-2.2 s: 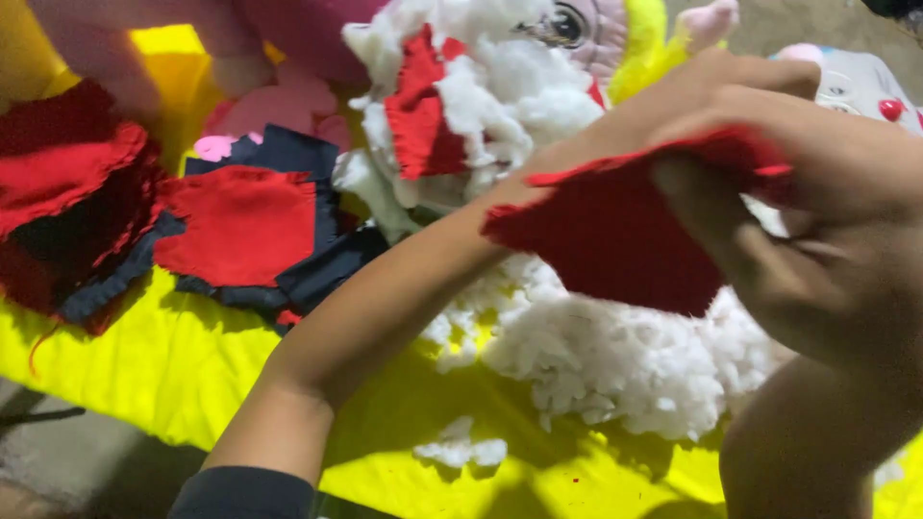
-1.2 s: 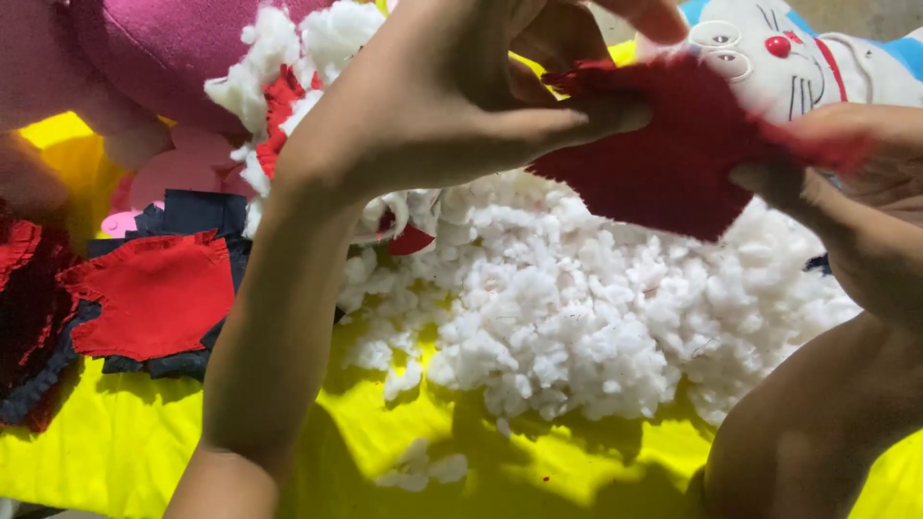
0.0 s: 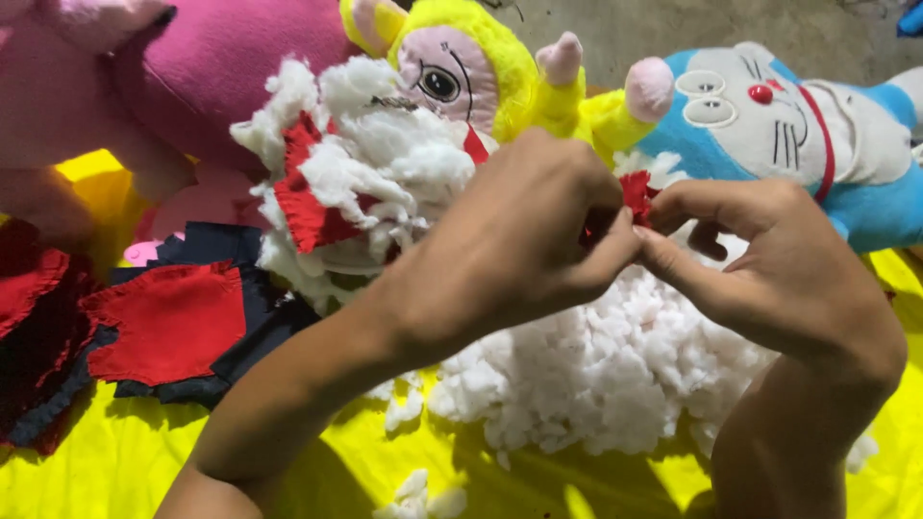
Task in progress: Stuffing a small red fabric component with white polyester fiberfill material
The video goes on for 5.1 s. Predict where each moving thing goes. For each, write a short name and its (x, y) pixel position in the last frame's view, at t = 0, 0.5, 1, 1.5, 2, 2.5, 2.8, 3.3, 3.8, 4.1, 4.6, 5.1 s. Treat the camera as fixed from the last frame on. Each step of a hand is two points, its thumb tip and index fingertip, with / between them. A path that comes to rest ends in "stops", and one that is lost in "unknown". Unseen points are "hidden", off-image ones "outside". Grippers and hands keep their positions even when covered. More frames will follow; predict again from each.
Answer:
small red fabric pouch: (629, 202) (642, 188) (670, 218) (666, 181) (667, 244) (670, 249) (660, 281) (599, 262) (563, 219) (566, 235) (552, 252) (553, 236)
small white fiberfill tuft: hidden hidden hidden hidden hidden hidden hidden hidden hidden hidden (646, 224) (576, 204)
left hand: (623, 221)/(588, 274) (637, 217)/(597, 246) (652, 251)/(666, 195) (637, 248)/(607, 246) (643, 273)/(732, 154) (654, 259)/(738, 214) (659, 283)/(712, 265) (614, 252)/(609, 221) (535, 186)/(511, 198) (525, 199)/(522, 208) (520, 195)/(491, 220) (550, 229)/(520, 217)
right hand: (634, 244)/(637, 250) (637, 253)/(649, 265) (696, 226)/(693, 254) (686, 236)/(691, 263) (694, 242)/(689, 261) (681, 233)/(705, 262) (659, 251)/(683, 287) (635, 244)/(626, 241) (621, 257)/(623, 240) (567, 310)/(595, 290) (628, 245)/(616, 230) (577, 216)/(592, 189)

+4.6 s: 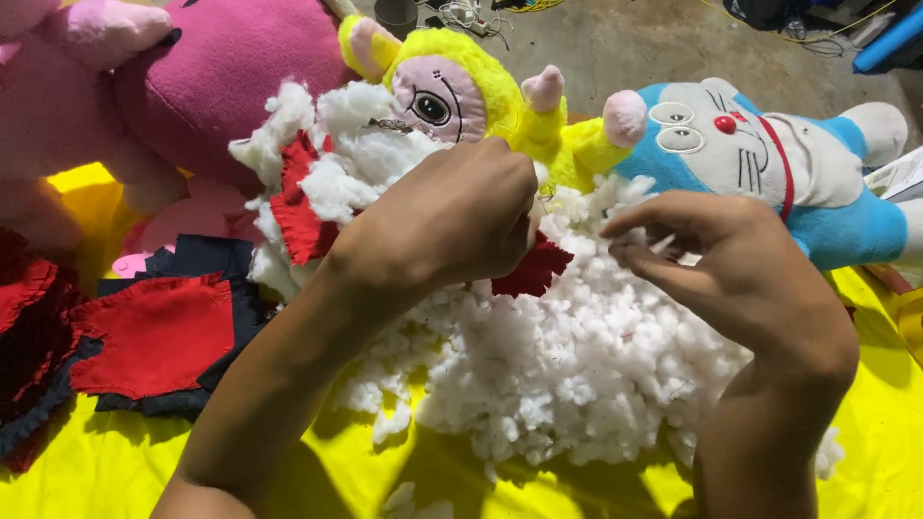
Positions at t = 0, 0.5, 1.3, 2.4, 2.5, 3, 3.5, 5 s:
small red fabric pouch: (537, 265) (538, 250) (529, 252) (534, 240) (521, 249) (554, 229) (543, 245) (583, 245)
small white fiberfill tuft: (623, 239) (559, 220) (543, 211) (564, 219) (565, 220) hidden hidden hidden
left hand: (507, 211)/(480, 235) (535, 244)/(506, 232) (506, 224)/(472, 234) (554, 196)/(546, 156) (557, 197)/(544, 155) (559, 199)/(545, 156) (550, 202)/(540, 154) (613, 220)/(599, 173)
right hand: (607, 260)/(596, 245) (560, 232)/(573, 206) (536, 241)/(546, 207) (544, 250)/(565, 197) (549, 244)/(573, 200) (543, 250)/(546, 215) (550, 270)/(552, 221) (556, 287)/(545, 264)

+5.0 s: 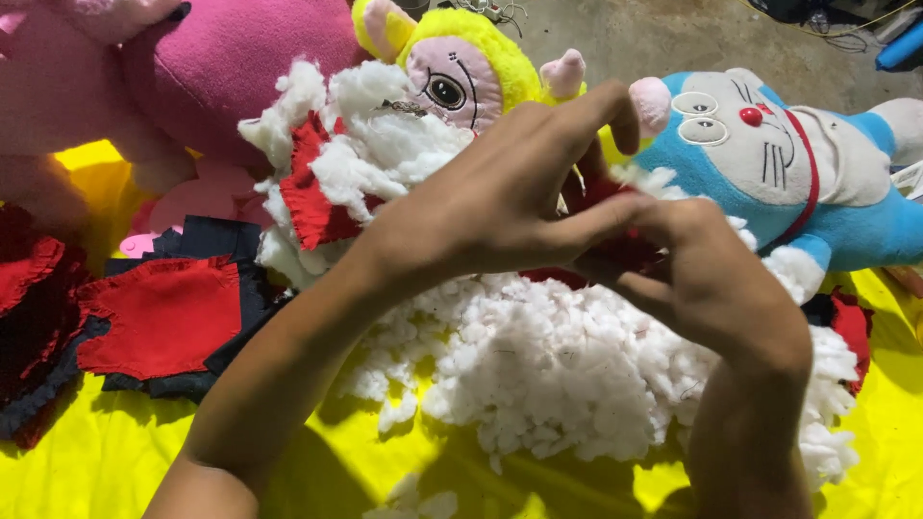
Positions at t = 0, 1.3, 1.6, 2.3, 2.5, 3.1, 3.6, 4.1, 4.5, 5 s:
small red fabric pouch: (606, 238) (563, 183) (569, 208) (585, 208) (586, 210) (604, 202) (605, 195) (595, 235) (615, 214) (609, 230)
small white fiberfill tuft: hidden hidden (631, 262) (633, 200) hidden hidden hidden hidden hidden hidden
left hand: (641, 212)/(630, 161) (529, 237)/(498, 202) (523, 241)/(510, 214) (535, 244)/(528, 221) (540, 245)/(537, 227) (601, 235)/(548, 220) (615, 173)/(565, 198) (625, 196)/(557, 219) (629, 186)/(539, 201) (634, 207)/(561, 220)
right hand: (574, 280)/(562, 257) (562, 360)/(579, 329) (623, 291)/(632, 251) (633, 208)/(649, 191) (633, 212)/(635, 193) (623, 229)/(634, 179) (629, 214)/(636, 177) (624, 256)/(602, 253) (621, 250)/(611, 207) (625, 266)/(607, 266)

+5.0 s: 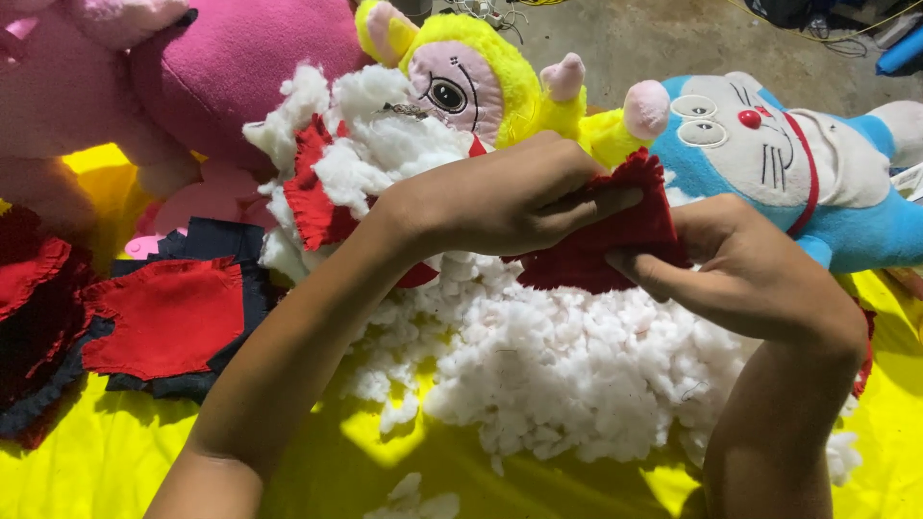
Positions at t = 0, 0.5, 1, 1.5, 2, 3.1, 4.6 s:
small red fabric pouch: (609, 231) (670, 187) (636, 196) (601, 221) (618, 229) (598, 188) (580, 183)
white fiberfill clump: hidden hidden (571, 239) (630, 101) (655, 129) (604, 81) (569, 65)
small white fiberfill tuft: hidden hidden hidden hidden (644, 167) (677, 156) (723, 183)
left hand: (632, 207)/(561, 221) (547, 323)/(519, 271) (526, 249)/(505, 255) (615, 128)/(596, 136) (639, 144)/(609, 166) (621, 135)/(586, 130) (614, 158)/(568, 125)
right hand: (624, 266)/(607, 266) (688, 213)/(677, 200) (650, 226)/(639, 218) (617, 251)/(611, 228) (624, 189)/(640, 155) (679, 157)/(684, 141) (670, 151)/(647, 155)

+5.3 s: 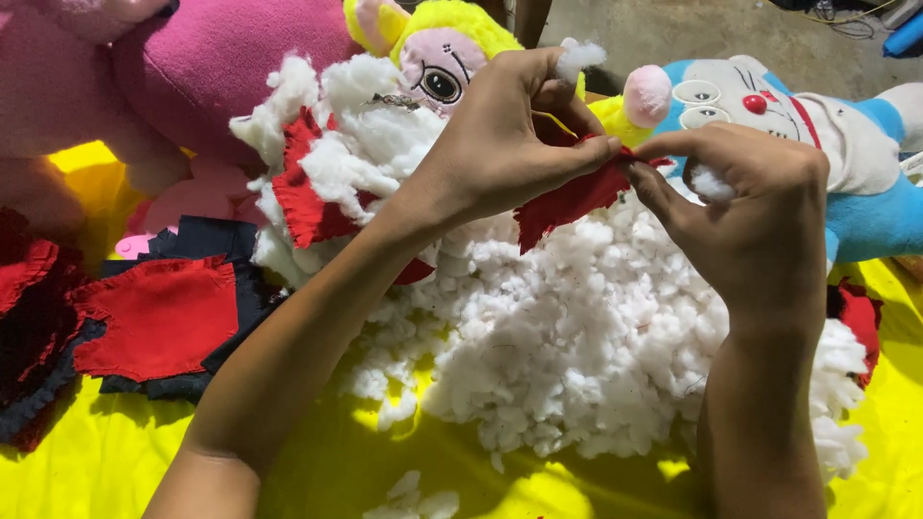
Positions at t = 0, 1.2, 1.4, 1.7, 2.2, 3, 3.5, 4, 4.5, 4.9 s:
small red fabric pouch: (574, 187) (577, 201) (570, 212) (578, 210) (570, 215) (568, 207) (575, 216) (571, 213) (570, 228) (570, 223)
white fiberfill clump: (580, 58) (566, 54) (561, 45) (570, 54) (574, 55) (578, 55) (584, 60) (574, 56) (590, 64) (591, 69)
small white fiberfill tuft: (711, 183) (684, 210) (673, 216) (686, 187) (612, 173) hidden hidden hidden hidden hidden
left hand: (616, 139)/(545, 115) (586, 155)/(549, 116) (591, 152)/(549, 111) (587, 165)/(539, 114) (597, 164)/(544, 122) (618, 155)/(551, 115) (618, 158)/(556, 120) (605, 152)/(550, 116) (614, 159)/(569, 125) (613, 160)/(581, 90)
right hand: (627, 162)/(641, 155) (596, 222)/(608, 174) (599, 226)/(606, 203) (680, 168)/(641, 100) (622, 196)/(615, 178) (584, 239)/(583, 223) (582, 238)/(583, 232) (577, 239)/(582, 204) (552, 265)/(537, 241) (564, 258)/(556, 229)

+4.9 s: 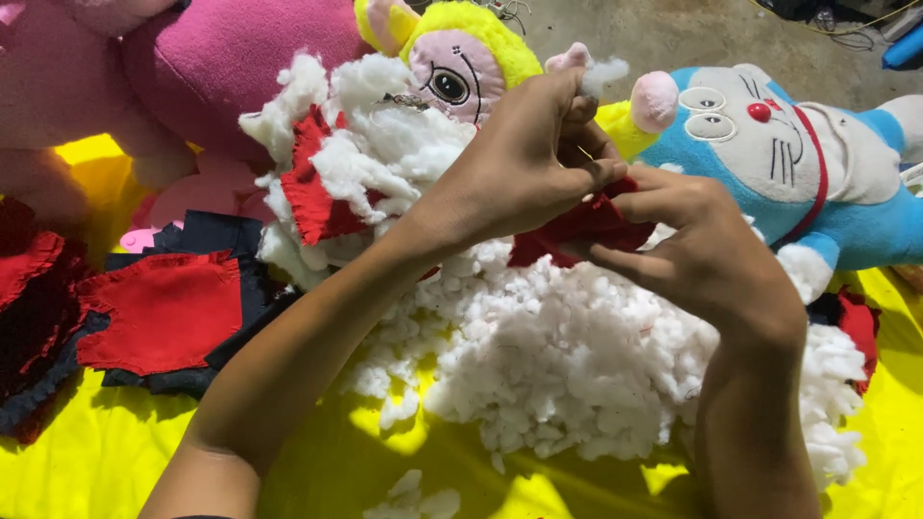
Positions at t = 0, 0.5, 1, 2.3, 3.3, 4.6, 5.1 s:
small red fabric pouch: (580, 225) (588, 232) (592, 270) (575, 240) (574, 245) (665, 221) (521, 242)
white fiberfill clump: (604, 74) (618, 89) (645, 149) hidden hidden hidden hidden
left hand: (624, 163)/(594, 94) (619, 172)/(597, 149) (623, 220)/(645, 182) (610, 174)/(614, 115) (595, 185)/(612, 134) (669, 278)/(687, 234) (541, 272)/(520, 271)
right hand: (573, 260)/(565, 230) (579, 261)/(583, 264) (620, 169)/(663, 112) (585, 260)/(588, 215) (559, 276)/(569, 272) (676, 235)/(692, 194) (638, 225)/(613, 222)

